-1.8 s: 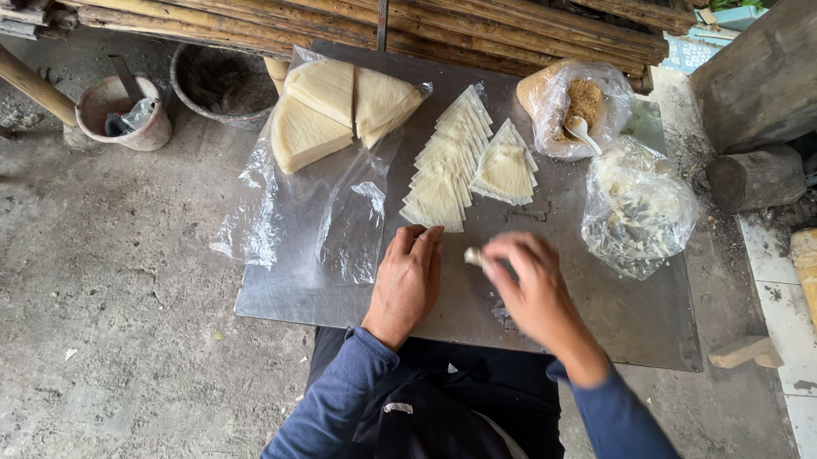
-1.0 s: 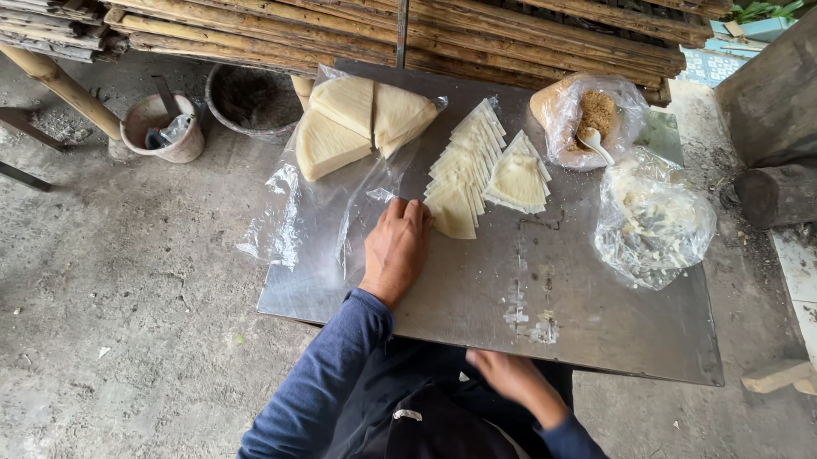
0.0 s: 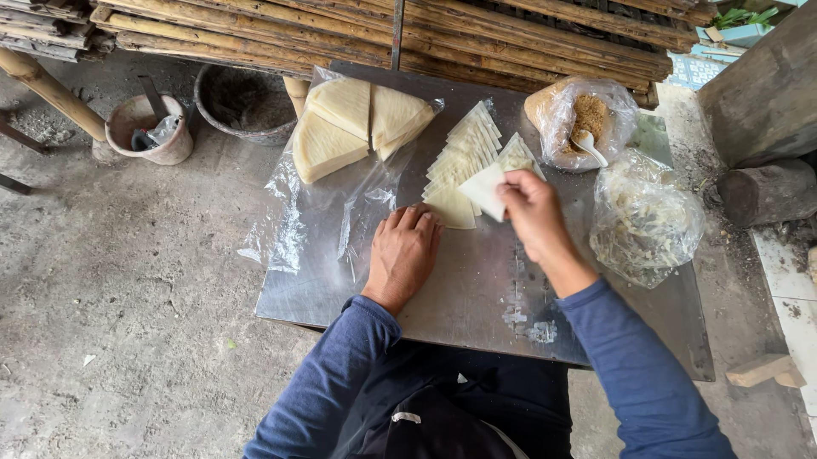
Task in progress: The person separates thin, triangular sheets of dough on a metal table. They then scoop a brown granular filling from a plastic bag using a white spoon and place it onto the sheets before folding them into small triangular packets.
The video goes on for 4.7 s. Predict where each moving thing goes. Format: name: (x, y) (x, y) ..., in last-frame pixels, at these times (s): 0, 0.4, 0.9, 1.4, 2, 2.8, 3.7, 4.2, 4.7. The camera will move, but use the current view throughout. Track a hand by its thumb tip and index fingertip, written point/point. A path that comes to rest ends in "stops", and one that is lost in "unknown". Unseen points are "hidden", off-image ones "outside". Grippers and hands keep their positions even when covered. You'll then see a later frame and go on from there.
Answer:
thin triangular dough sheet: (484, 190) (499, 226) (479, 261) (482, 268) stops
white plastic spoon: (588, 145) (588, 145) (588, 145) (582, 145) (583, 140) (539, 230) (493, 275) (496, 275) (553, 235)
left hand: (439, 228)/(433, 219) (446, 247)/(445, 240) (462, 273)/(451, 254) (454, 275)/(450, 262) stops
right hand: (501, 188)/(497, 185) (501, 245)/(500, 235) (476, 292)/(475, 273) (589, 160)/(598, 150) (601, 149)/(599, 152) (574, 242)/(564, 238) (526, 296)/(520, 282) (532, 298)/(524, 285) (591, 257)/(593, 251)

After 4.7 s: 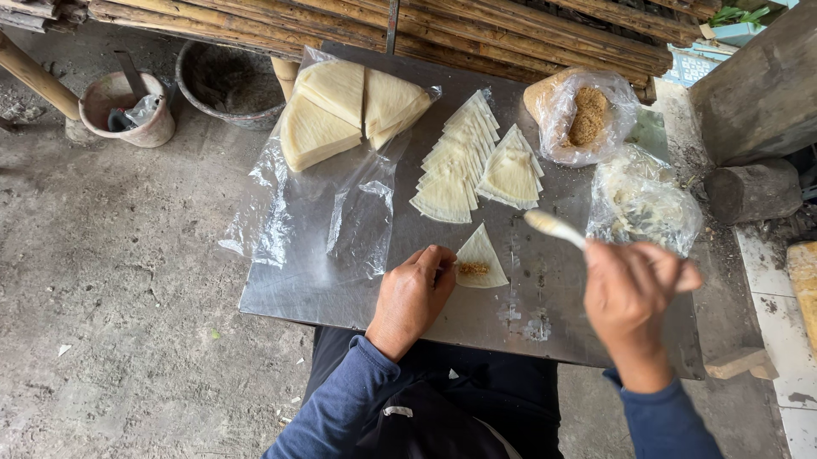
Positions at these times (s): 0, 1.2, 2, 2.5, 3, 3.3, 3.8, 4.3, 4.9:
thin triangular dough sheet: (479, 261) (482, 255) (479, 246) (479, 244) (480, 243) (483, 254) (484, 263) stops
white plastic spoon: (555, 228) (574, 138) stops
left hand: (452, 267)/(447, 260) (470, 274)/(464, 264) (469, 278)/(471, 267) (464, 278)/(471, 264) (468, 275)/(471, 261) (472, 290)/(473, 270) (471, 283)/(471, 269) (478, 276)/(474, 260) (480, 285)/(478, 268)
right hand: (590, 251)/(593, 245) (505, 284)/(500, 271) (484, 282)/(483, 270) (485, 292)/(482, 272) (481, 288)/(484, 267) (487, 286)/(486, 275) (490, 282)/(490, 276) (492, 282)/(495, 276) (487, 287)/(487, 279)

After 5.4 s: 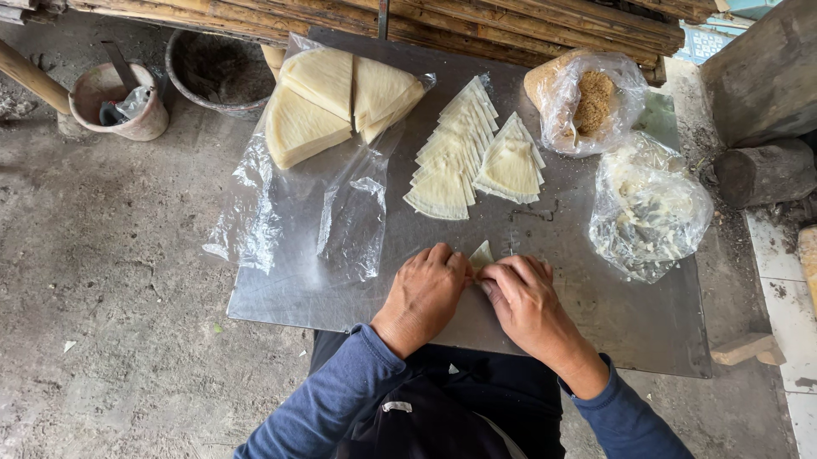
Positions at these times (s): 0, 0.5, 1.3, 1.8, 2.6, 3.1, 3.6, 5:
thin triangular dough sheet: (481, 259) (482, 255) (481, 256) (478, 256) (479, 256) (483, 235) (492, 239) hidden
thin triangular dough sheet: (439, 196) (439, 196) (439, 196) (439, 196) (439, 196) (439, 196) (439, 196) (456, 185)
left hand: (463, 278)/(459, 270) (469, 274)/(461, 265) (463, 269)/(460, 261) (464, 263)/(457, 261) (466, 259)/(460, 253) (453, 253)/(468, 226) (476, 244)/(473, 226) (447, 176)/(432, 174)
right hand: (482, 288)/(483, 274) (482, 280)/(479, 269) (481, 280)/(482, 270) (485, 276)/(484, 269) (491, 271)/(486, 253) (499, 254)/(490, 217) (493, 248)/(495, 230) (494, 259)/(501, 226)

